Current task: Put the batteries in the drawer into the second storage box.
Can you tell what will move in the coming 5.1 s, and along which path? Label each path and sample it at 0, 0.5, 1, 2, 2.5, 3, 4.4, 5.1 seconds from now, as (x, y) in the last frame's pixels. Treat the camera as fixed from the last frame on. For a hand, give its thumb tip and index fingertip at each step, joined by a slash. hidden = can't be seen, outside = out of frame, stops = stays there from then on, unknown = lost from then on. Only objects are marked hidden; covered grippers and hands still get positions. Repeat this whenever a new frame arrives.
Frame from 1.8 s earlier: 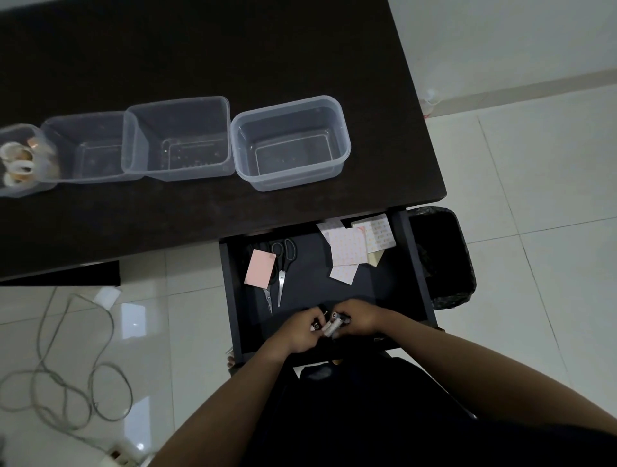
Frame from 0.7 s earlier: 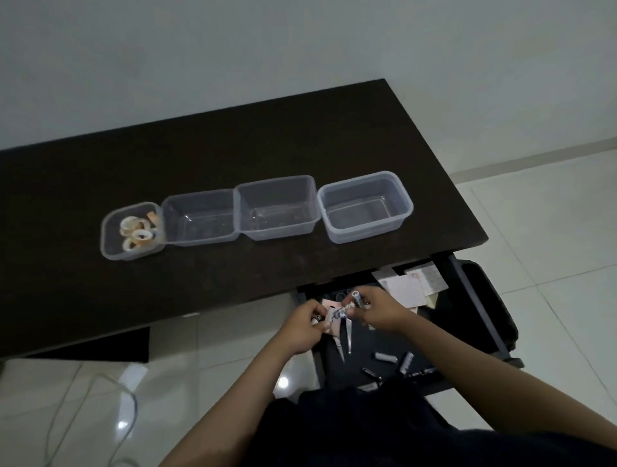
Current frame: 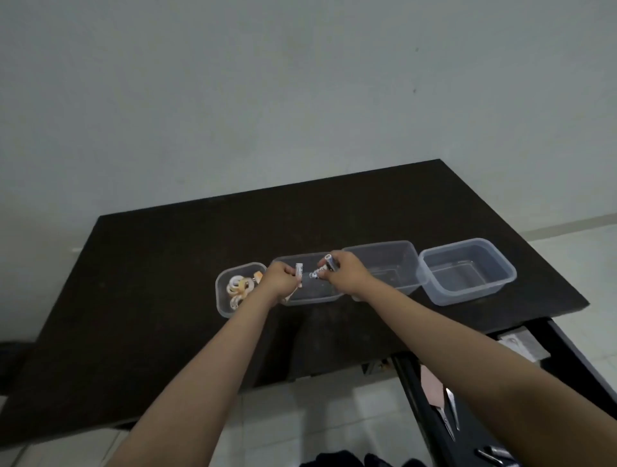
bunch of batteries: (310, 272) (306, 276) (311, 288) stops
dark batteries: (485, 458) (485, 458) (485, 458) (485, 458) (485, 458) (485, 458) (507, 452) (512, 462)
handful of white and blue batteries: (501, 454) (501, 454) (501, 454) (501, 454) (501, 454) (501, 454) (510, 441) (523, 455)
left hand: (301, 278)/(301, 281) (301, 274)/(301, 271) (298, 274)/(301, 266) (502, 430)/(488, 420) (505, 465)/(481, 442) outside/(488, 432) (523, 457)/(513, 443) (518, 461)/(514, 455)
right hand: (317, 272)/(318, 268) (312, 273)/(312, 271) (320, 272)/(315, 265) (544, 415)/(530, 407) (562, 437)/(550, 428) (561, 443)/(538, 425) (536, 448)/(500, 409) (546, 446)/(523, 445)

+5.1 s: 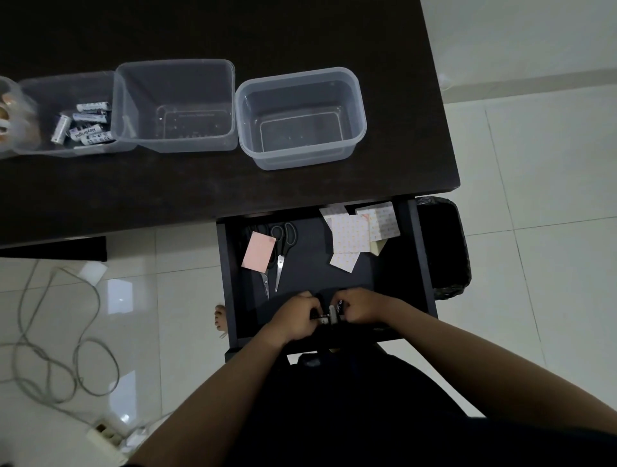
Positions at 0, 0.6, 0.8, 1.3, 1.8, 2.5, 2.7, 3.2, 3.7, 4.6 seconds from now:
dark batteries: (319, 317) (319, 317) (316, 317) (311, 320) (300, 321) (245, 254) (175, 202) (58, 100) (109, 113) (109, 113)
handful of white and blue batteries: (335, 312) (332, 311) (328, 315) (324, 310) (327, 308) (291, 245) (237, 203) (114, 106) (88, 114) (88, 114)
left hand: (318, 319)/(320, 313) (321, 321)/(320, 318) (319, 324)/(321, 320) (318, 330)/(316, 320) (299, 329)/(305, 321) (239, 267)/(246, 251) (167, 217)/(170, 193) (44, 106)/(49, 96) (31, 120)/(40, 115) (280, 255)/(269, 230)
right hand: (347, 311)/(332, 307) (331, 316)/(332, 309) (327, 316)/(328, 309) (316, 319)/(317, 307) (323, 329)/(317, 314) (269, 262)/(270, 247) (204, 221)/(201, 201) (52, 116)/(54, 91) (59, 116)/(53, 80) (339, 259)/(344, 245)

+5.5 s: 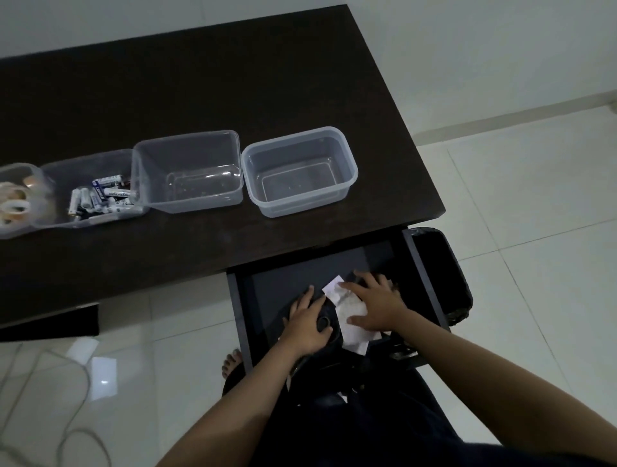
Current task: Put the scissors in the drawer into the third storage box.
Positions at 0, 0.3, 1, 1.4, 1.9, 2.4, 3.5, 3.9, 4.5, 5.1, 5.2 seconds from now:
black-handled scissors: (279, 329) (279, 329) (279, 329) (279, 329) (298, 329) (307, 316) (307, 332) (310, 326) (302, 317) (238, 280) (217, 266)
bunch of black scissors: (325, 324) (326, 342) (326, 342) (315, 346) (315, 341) (324, 315) (324, 326) (326, 317) (323, 314) (291, 281) (269, 270)
pink sticky note pad: (302, 330) (311, 342) (298, 326) (285, 306) (286, 298) stops
green sticky note pad: (354, 321) (358, 339) stops
green sticky note pad: (385, 309) (386, 328) (391, 318) stops
left hand: (331, 326)/(323, 293) (316, 350)/(302, 313) (296, 345)/(290, 319) (288, 325)/(276, 300) (301, 352)/(276, 323) (303, 330)/(300, 310) (307, 345)/(301, 338) (306, 342)/(305, 338) (289, 328)/(291, 330) (219, 302)/(220, 300) (196, 289)/(196, 284)
right hand: (347, 321)/(339, 283) (361, 335)/(357, 286) (346, 331)/(337, 310) (338, 335)/(318, 319) (338, 326)/(318, 316) (357, 332)/(343, 320) (339, 315)/(315, 306) (342, 310)/(321, 304) (336, 304)/(319, 300) (306, 274)/(298, 259) (284, 263)/(275, 247)

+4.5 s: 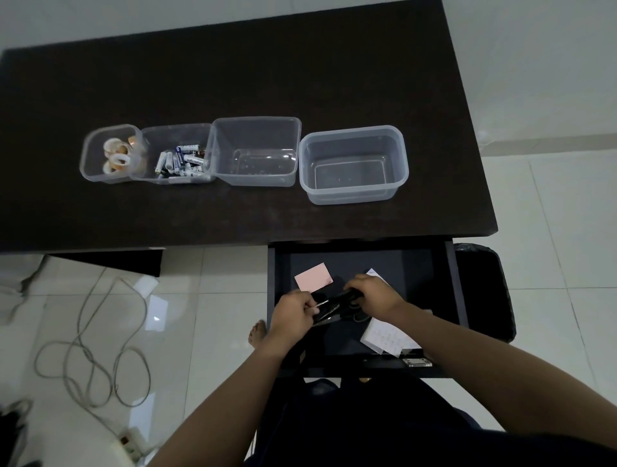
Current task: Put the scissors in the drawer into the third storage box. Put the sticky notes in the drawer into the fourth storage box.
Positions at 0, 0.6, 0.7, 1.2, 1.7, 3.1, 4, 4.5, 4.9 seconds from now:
black-handled scissors: (328, 302) (277, 255) (261, 239) (249, 146) (266, 165) stops
bunch of black scissors: (347, 304) (325, 267) (307, 252) (267, 198) (275, 182) (266, 155) stops
green sticky note pad: (385, 336) (385, 336) (385, 336) (385, 336) (385, 336) (385, 336) (382, 329) (367, 308) (353, 292)
left hand: (313, 309)/(314, 311) (257, 270)/(258, 268) (240, 254)/(241, 250) (219, 148)/(222, 149) (233, 158)/(223, 120) (254, 219)/(258, 206) (335, 310)/(328, 293) (345, 307)/(344, 296) (340, 280)/(346, 275)
right hand: (362, 298)/(346, 291) (338, 263)/(333, 248) (319, 248)/(314, 232) (274, 198)/(270, 176) (276, 179)/(276, 159) (275, 191)/(281, 183) (392, 329)/(395, 309) (366, 310)/(374, 307) (348, 311)/(350, 297)

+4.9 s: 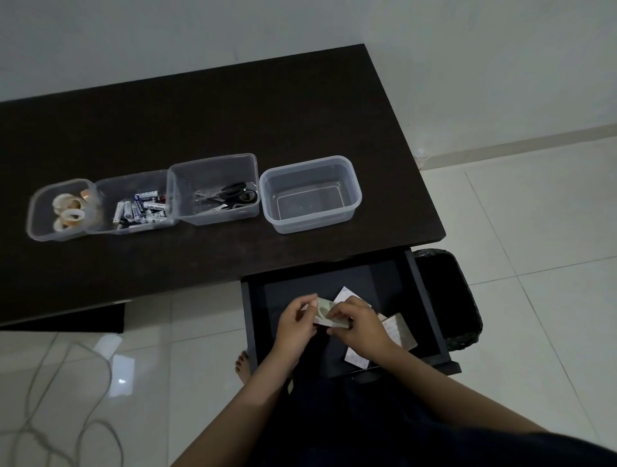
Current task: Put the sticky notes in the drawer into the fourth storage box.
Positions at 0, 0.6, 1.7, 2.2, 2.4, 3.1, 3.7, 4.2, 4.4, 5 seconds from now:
green sticky note pad: (330, 313) (329, 316) (331, 330) (337, 323) (331, 323) (320, 323) (321, 319) (322, 317) (322, 318) (324, 326)
green sticky note pad: (396, 333) (396, 333) (379, 338) (344, 301) (331, 303) (330, 311) (328, 312) (327, 310) (326, 312) (326, 323)
yellow sticky note pad: hidden hidden (385, 364) (385, 364) (385, 364) (385, 364) (385, 364) (385, 364) (385, 364) (376, 349)
left hand: (316, 303)/(321, 297) (319, 331)/(319, 307) (320, 347)/(322, 319) (327, 339)/(324, 308) (325, 339)/(321, 307) (326, 335)/(310, 297) (317, 314)/(310, 297) (324, 332)/(317, 304) (322, 333)/(317, 305) (320, 343)/(314, 314)
right hand: (328, 333)/(328, 318) (338, 339)/(336, 313) (385, 336)/(381, 326) (341, 310)/(345, 302) (327, 314)/(335, 305) (328, 312)/(331, 295) (324, 311)/(330, 297) (322, 312)/(329, 297) (328, 313)/(332, 299) (380, 338)/(374, 321)

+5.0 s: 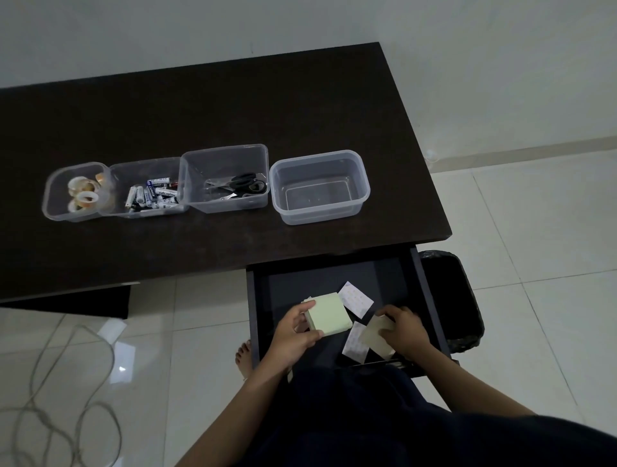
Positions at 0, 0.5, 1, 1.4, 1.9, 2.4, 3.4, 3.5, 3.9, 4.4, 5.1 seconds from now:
green sticky note pad: (327, 317) (326, 323) (320, 318) (315, 315) (312, 315) (320, 311) (304, 321) (301, 322) (304, 325) (317, 326) (306, 313)
green sticky note pad: (329, 313) (328, 320) (321, 315) (317, 311) (315, 311) (322, 308) (306, 319) (303, 320) (306, 323) (319, 324) (308, 311)
yellow sticky note pad: (379, 336) (369, 335) (357, 301) (333, 310) (326, 322) (333, 307) (296, 294) (291, 294) (294, 308) (314, 333) (301, 325)
small purple sticky note pad: (356, 299) (356, 299) (356, 299) (356, 299) (356, 299) (356, 299) (346, 293) (346, 293) (346, 299) (327, 292) (309, 303)
left hand: (322, 334)/(318, 305) (321, 341)/(316, 311) (316, 336)/(310, 306) (320, 330)/(308, 296) (319, 329)/(304, 291) (321, 320)/(309, 288) (303, 336)/(298, 312) (299, 337)/(294, 313) (302, 339)/(299, 314) (315, 337)/(307, 306) (302, 325)/(296, 295)
right hand: (382, 333)/(376, 317) (371, 317)/(372, 315) (372, 284)/(371, 277) (349, 304)/(354, 300) (343, 307)/(350, 310) (347, 300)/(355, 307) (339, 306)/(351, 284) (340, 306)/(351, 282) (348, 297)/(354, 296) (336, 297)/(334, 289) (328, 321)/(323, 310)

